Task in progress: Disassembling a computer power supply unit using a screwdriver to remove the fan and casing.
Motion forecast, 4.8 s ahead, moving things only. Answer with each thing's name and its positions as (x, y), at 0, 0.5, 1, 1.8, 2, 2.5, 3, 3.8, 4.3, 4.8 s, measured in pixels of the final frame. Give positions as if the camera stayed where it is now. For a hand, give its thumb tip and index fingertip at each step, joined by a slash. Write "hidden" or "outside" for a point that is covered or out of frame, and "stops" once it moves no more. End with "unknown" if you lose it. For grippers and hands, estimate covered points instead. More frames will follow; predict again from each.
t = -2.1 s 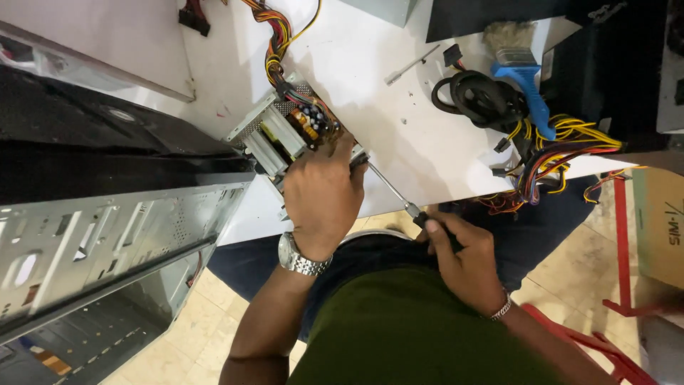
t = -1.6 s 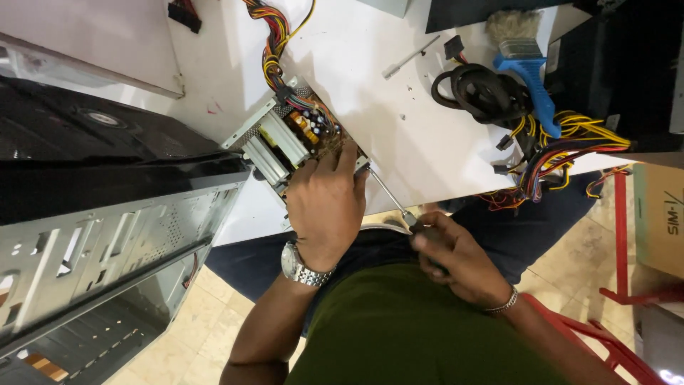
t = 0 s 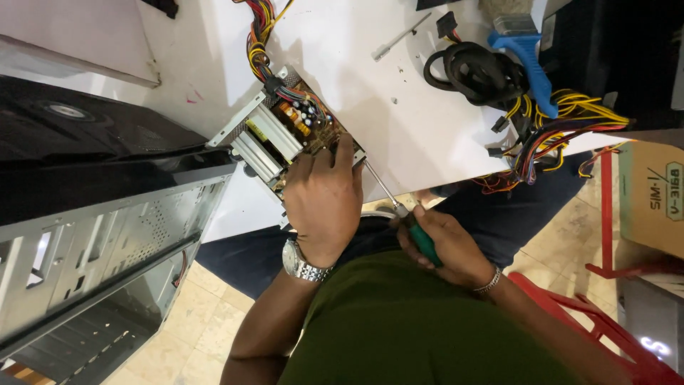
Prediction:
green-handled screwdriver: (402, 211) (404, 204) (405, 205) (406, 201) (406, 200) (405, 196) (405, 196) (414, 189) (410, 191) (417, 187)
left hand: (356, 170)/(345, 135) (357, 169)/(345, 135) (358, 171)/(345, 136) (354, 160)/(347, 132) (353, 156)/(347, 131) (354, 150)/(345, 127) (358, 159)/(345, 126) (355, 189)/(349, 134) (344, 168)/(351, 130) (343, 162)/(353, 128)
right hand: (417, 201)/(408, 230) (418, 212)/(408, 227) (407, 225)/(414, 221) (408, 225)/(416, 216) (431, 199)/(421, 216) (416, 217)/(422, 209) (432, 199)/(416, 206) (430, 208)/(429, 194) (441, 200)/(429, 193) (423, 201)/(430, 188)

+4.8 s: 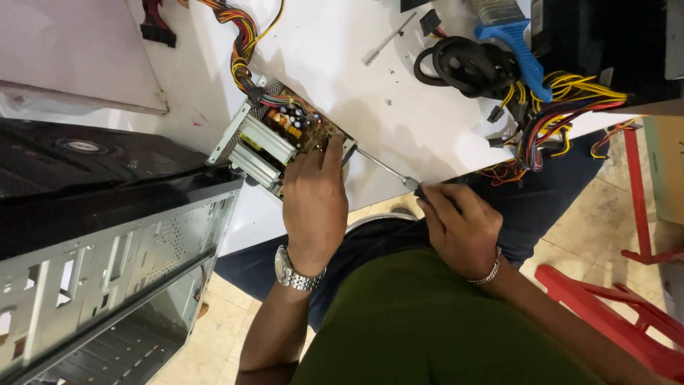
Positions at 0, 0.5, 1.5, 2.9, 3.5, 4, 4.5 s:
green-handled screwdriver: (411, 184) (405, 186) (474, 154) (462, 194) (495, 177) (509, 169) (520, 160)
coiled black cable: (466, 66) (466, 66) (466, 66) (466, 66) (466, 66) (466, 70) (474, 91)
left hand: (336, 166)/(340, 132) (335, 167)/(336, 130) (398, 77)/(393, 77) (395, 169)/(393, 161) (419, 99)/(416, 92) (418, 61)/(416, 61) (426, 94)/(426, 76)
right hand: (419, 197)/(424, 184) (415, 202)/(418, 191) (480, 170)/(488, 157) (471, 206)/(479, 199) (501, 192)/(510, 183) (513, 187)/(529, 172) (520, 178)/(540, 163)

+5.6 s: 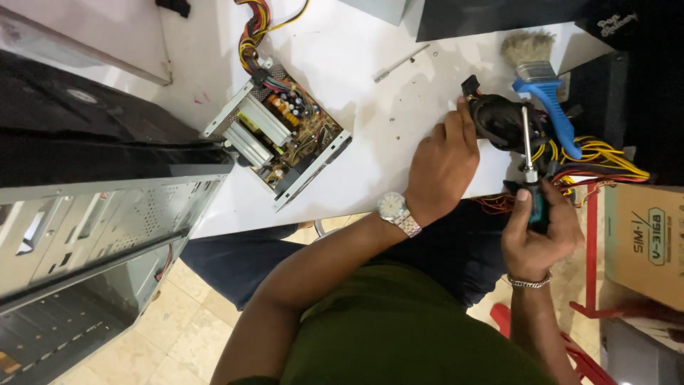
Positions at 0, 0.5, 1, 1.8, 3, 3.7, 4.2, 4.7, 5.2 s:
green-handled screwdriver: (531, 175) (516, 192) (514, 194) (515, 190) (528, 183) (455, 217) (416, 230) (423, 237) (427, 229)
small metal screw: hidden hidden hidden hidden hidden hidden (350, 196) (353, 204) (374, 182)
left hand: (458, 132)/(459, 95) (422, 71)/(422, 67) (416, 68)/(419, 59) (403, 64)/(404, 67) (468, 95)/(481, 90) (385, 189)/(390, 180) (339, 202)/(344, 190) (347, 206)/(356, 201) (345, 224)/(329, 193)
right hand: (525, 192)/(544, 182) (512, 207)/(532, 199) (509, 209)/(529, 198) (510, 205)/(531, 195) (525, 195)/(535, 187) (461, 234)/(476, 222) (425, 246)/(436, 229) (436, 252)/(444, 237) (440, 249)/(439, 228)

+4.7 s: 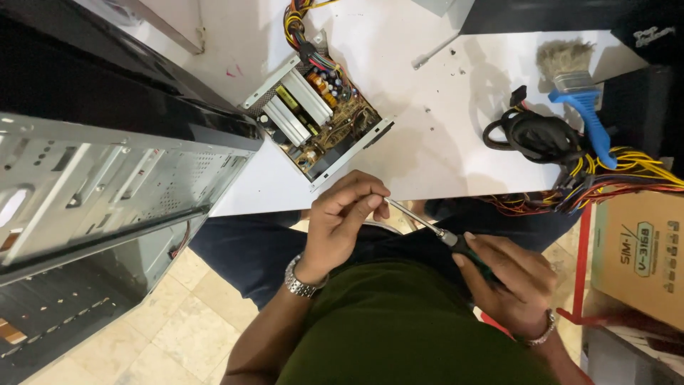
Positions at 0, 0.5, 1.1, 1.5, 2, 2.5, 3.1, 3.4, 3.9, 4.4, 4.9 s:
green-handled screwdriver: (449, 237) (451, 230) (419, 210) (423, 215) (418, 206) (415, 211) (417, 209) (424, 209) (425, 215) (427, 211) (428, 209)
open power supply unit: (315, 115) (315, 115) (313, 123) (317, 121) (317, 116) (321, 124) (323, 127) stops
small metal screw: (385, 198) (400, 179) (376, 161) (375, 160) (371, 155) hidden hidden hidden hidden hidden hidden
left hand: (377, 199)/(387, 195) (377, 218)/(366, 184) (359, 174)/(353, 146) (363, 150)/(342, 153) (360, 153)/(340, 140) (366, 168)/(359, 157) (370, 170)/(363, 155) (371, 173)/(365, 155) (375, 169)/(362, 165) (376, 170)/(367, 165) (376, 170)/(370, 154)
right hand: (461, 254)/(472, 239) (463, 251)/(463, 230) (429, 223)/(434, 209) (433, 231)/(440, 213) (428, 223)/(432, 205) (426, 227)/(422, 219) (425, 227)/(427, 217) (438, 225)/(437, 216) (423, 242)/(442, 217) (446, 221)/(435, 209) (446, 220)/(437, 212)

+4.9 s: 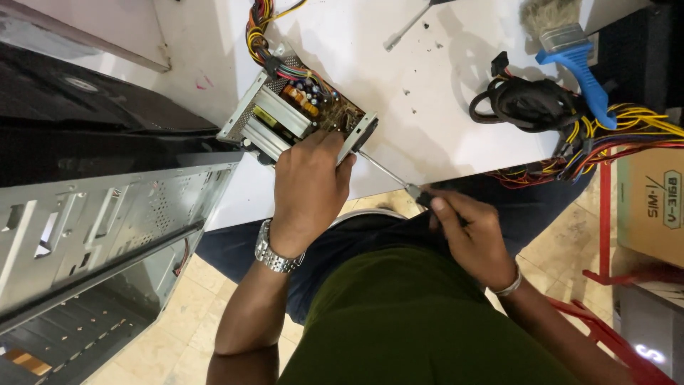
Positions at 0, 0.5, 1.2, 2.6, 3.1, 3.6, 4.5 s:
right hand: (433, 200)/(424, 193) (429, 197)/(432, 183) (412, 215)/(424, 187) (418, 213)/(429, 194) (414, 216)/(417, 195) (430, 195)/(424, 195) (421, 211)/(425, 192)

